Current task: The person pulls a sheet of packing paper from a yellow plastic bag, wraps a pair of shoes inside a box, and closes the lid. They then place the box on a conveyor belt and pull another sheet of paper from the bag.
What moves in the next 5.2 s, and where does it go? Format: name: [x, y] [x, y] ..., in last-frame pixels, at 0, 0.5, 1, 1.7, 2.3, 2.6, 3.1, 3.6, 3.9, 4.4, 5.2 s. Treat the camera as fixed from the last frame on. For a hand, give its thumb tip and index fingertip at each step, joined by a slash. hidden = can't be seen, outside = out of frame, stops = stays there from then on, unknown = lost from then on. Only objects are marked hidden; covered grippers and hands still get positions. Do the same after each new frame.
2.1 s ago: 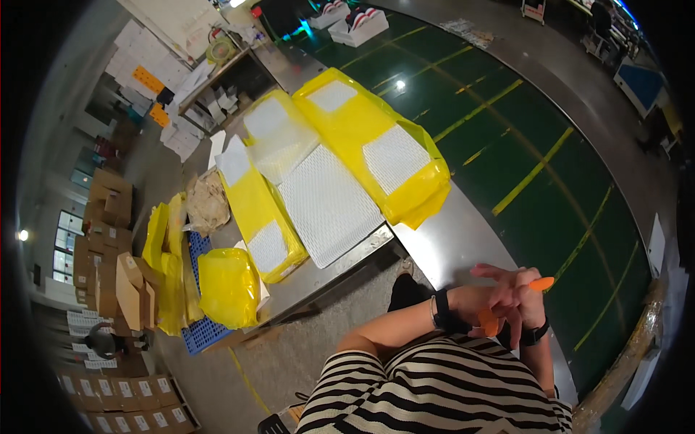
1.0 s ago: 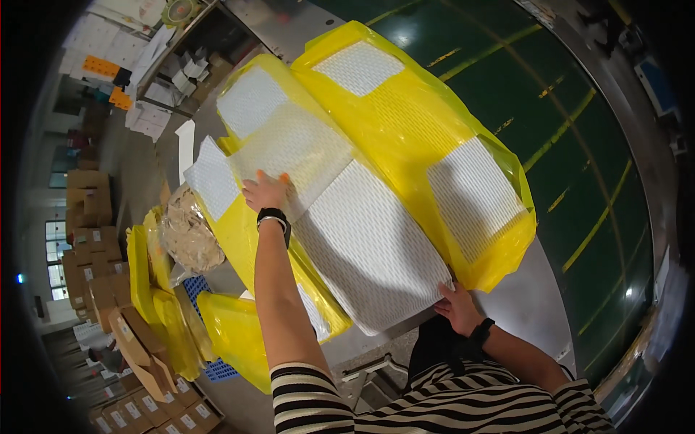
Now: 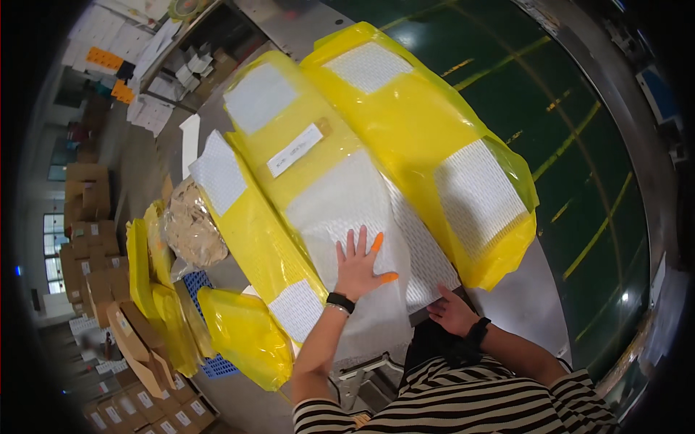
white packing paper sheet: [350, 244] [371, 225] [390, 242] [391, 262] [385, 239] [381, 229] [387, 241] [393, 244] [389, 255] [362, 266] [338, 276]
labelled yellow bag of packing paper: [324, 182] [351, 184] [368, 196] [351, 210] [350, 190] [352, 192] [350, 198] [359, 202] [353, 206] [339, 218] [321, 227]
left hand: [396, 276]/[380, 235] [398, 258]/[395, 241] [423, 253]/[411, 233] [422, 313]/[406, 282] [391, 294]/[396, 263] [384, 287]/[383, 264] [378, 286]/[392, 260] [386, 274]/[393, 260] [395, 280]/[403, 261] [393, 271]/[397, 255] [384, 293]/[367, 276]
right hand: [437, 289]/[433, 295] [434, 276]/[446, 270] [446, 267]/[443, 259] [432, 268]/[422, 263] [421, 253]/[417, 241] [417, 255]/[405, 257] [415, 287]/[408, 280] [440, 281]/[442, 285] [441, 275]/[442, 275] [449, 281]/[447, 281] [437, 281]/[435, 281]

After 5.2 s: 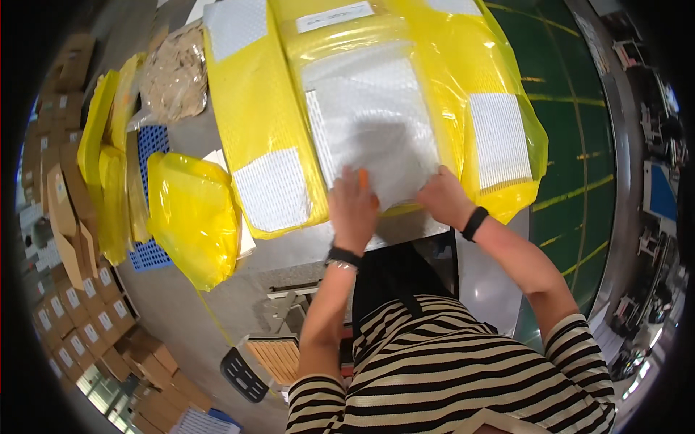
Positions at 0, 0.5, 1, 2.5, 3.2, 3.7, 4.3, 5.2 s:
white packing paper sheet: [369, 132] [369, 135] [372, 129] [367, 117] [366, 121] [374, 122] stops
left hand: [372, 198]/[362, 172] [358, 243]/[357, 235] [365, 231]/[351, 208] [360, 217]/[364, 213] [359, 229]/[359, 223] [361, 230]/[361, 224] [373, 169]/[383, 120] [365, 188]/[361, 172]
right hand: [430, 206]/[428, 205] [388, 223]/[385, 210] [356, 214]/[341, 195] [369, 189]/[354, 185] [382, 203]/[357, 176] [386, 212]/[361, 192] [379, 230]/[379, 217] [395, 211]/[396, 210]

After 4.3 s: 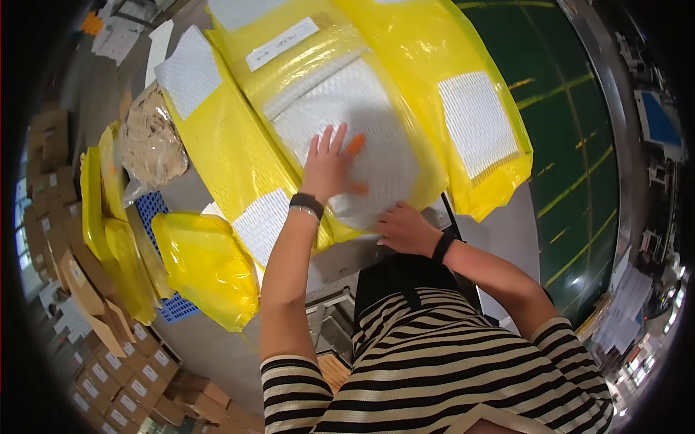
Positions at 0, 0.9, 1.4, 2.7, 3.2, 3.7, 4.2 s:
white packing paper sheet: [353, 141] [349, 141] [367, 135] hidden hidden hidden hidden
labelled yellow bag of packing paper: [324, 103] [322, 101] [304, 80] stops
white shoe box: outside outside outside outside [561, 131] [534, 249] [550, 301]
white shoe box lid: hidden hidden hidden outside [521, 135] [504, 232] [531, 302]
navy and red sneaker: hidden hidden hidden outside [594, 130] [582, 308] [528, 368]
navy and red sneaker: hidden hidden hidden outside [590, 152] [569, 313] [529, 354]
left hand: [363, 189]/[359, 138] [359, 211]/[352, 196] [366, 209]/[364, 192] outside [550, 191]/[555, 189] [500, 298]/[502, 294] [523, 343]/[523, 338]
right hand: [383, 246]/[381, 234] [394, 224]/[396, 222] [454, 230]/[454, 218] [543, 216]/[542, 212] [597, 185]/[601, 162] [553, 348]/[563, 343] [505, 358]/[520, 363]

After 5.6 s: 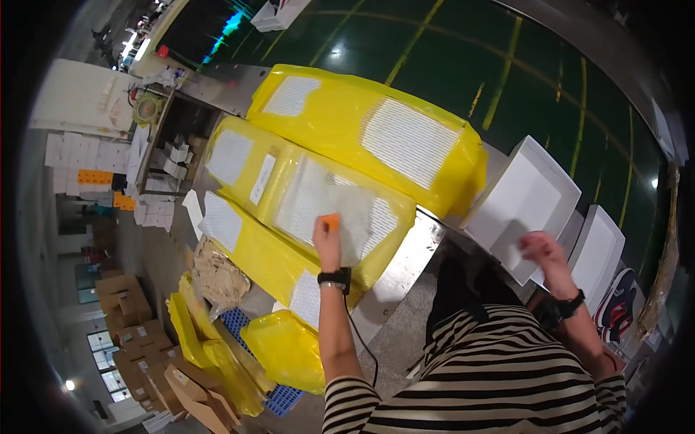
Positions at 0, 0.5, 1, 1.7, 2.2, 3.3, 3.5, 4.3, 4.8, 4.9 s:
white packing paper sheet: [331, 206] [417, 229] [475, 243] [531, 219] [495, 224] [498, 221] [480, 209] [540, 207] [545, 209] [545, 203]
navy and red sneaker: [623, 309] [623, 309] [623, 309] [623, 309] [623, 309] [638, 310] [557, 252] hidden hidden hidden
left hand: [345, 221]/[342, 222] [366, 253]/[375, 243] [335, 200]/[327, 204] [397, 94]/[385, 94] [397, 109]/[382, 98] [383, 154]/[369, 151] [368, 160]/[358, 159] [521, 231]/[516, 192] [514, 242]/[516, 204] [513, 238]/[514, 205]
right hand: [531, 250]/[525, 238] [541, 257]/[539, 241] [589, 284]/[586, 281] [597, 312]/[590, 314] [539, 267]/[569, 258] [634, 317]/[641, 320] [569, 257]/[570, 241] [537, 228]/[548, 207] [600, 309]/[611, 310] [596, 318]/[601, 320]

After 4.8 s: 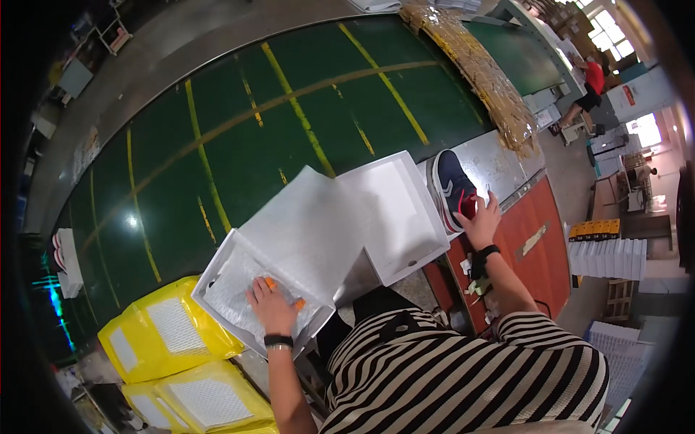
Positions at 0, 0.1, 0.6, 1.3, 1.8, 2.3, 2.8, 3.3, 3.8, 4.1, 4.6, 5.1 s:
white packing paper sheet: [295, 250] [292, 242] [280, 245] [296, 264] [251, 290] [260, 294] hidden hidden hidden hidden hidden hidden
white shoe box: [261, 298] [261, 298] [261, 298] [261, 298] [261, 298] [261, 297] [269, 284] [246, 305] [266, 290] [382, 223] hidden hidden
white shoe box lid: [393, 215] [393, 215] [393, 215] [393, 215] [393, 215] [397, 209] [331, 252] [260, 294] [279, 283] [392, 195] hidden hidden
navy and red sneaker: [453, 190] [465, 192] [295, 302] [274, 272] hidden hidden hidden hidden hidden hidden hidden hidden
left hand: [303, 300]/[271, 277] [301, 296]/[273, 276] [333, 323]/[329, 308] [251, 274]/[249, 273] [291, 328]/[255, 302] [266, 331]/[260, 320] [311, 287]/[284, 269] [234, 328]/[229, 321] [231, 309]/[244, 299] [246, 301]/[256, 281] [296, 315]/[272, 296] [202, 416]/[196, 419]
right hand: [458, 218]/[471, 204] [465, 223]/[473, 215] [375, 297]/[364, 283] [317, 306]/[305, 292] [257, 280]/[239, 265] [365, 258]/[372, 233] [373, 245]/[358, 244] [276, 281]/[281, 261] [309, 288]/[306, 259] [427, 229]/[415, 219] [326, 142]/[318, 134] [230, 389]/[218, 388]

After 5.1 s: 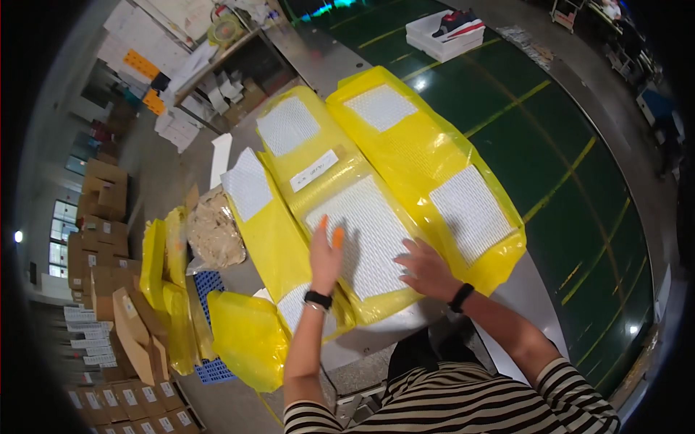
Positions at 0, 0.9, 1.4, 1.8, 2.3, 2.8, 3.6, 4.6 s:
white shoe box with nested lid: [443, 38] [443, 38] [443, 38] [443, 38] [443, 38] [443, 38] [464, 42] [559, 292]
pair of navy and red sneakers: [457, 25] [457, 25] [457, 25] [457, 25] [457, 25] [457, 25] [480, 33] [607, 301]
left hand: [344, 231]/[329, 217] [349, 191]/[335, 169] [338, 194]/[321, 179] [339, 185]/[323, 172] [490, 339]/[518, 324] [580, 370]/[607, 358] [468, 79]/[458, 56] [525, 326]/[534, 329]
right hand: [406, 279]/[401, 261] [384, 267]/[380, 248] [383, 265]/[380, 247] [383, 253]/[380, 236] [522, 301]/[512, 322] [604, 361]/[593, 346] [533, 252]/[541, 231] [587, 314]/[589, 297]

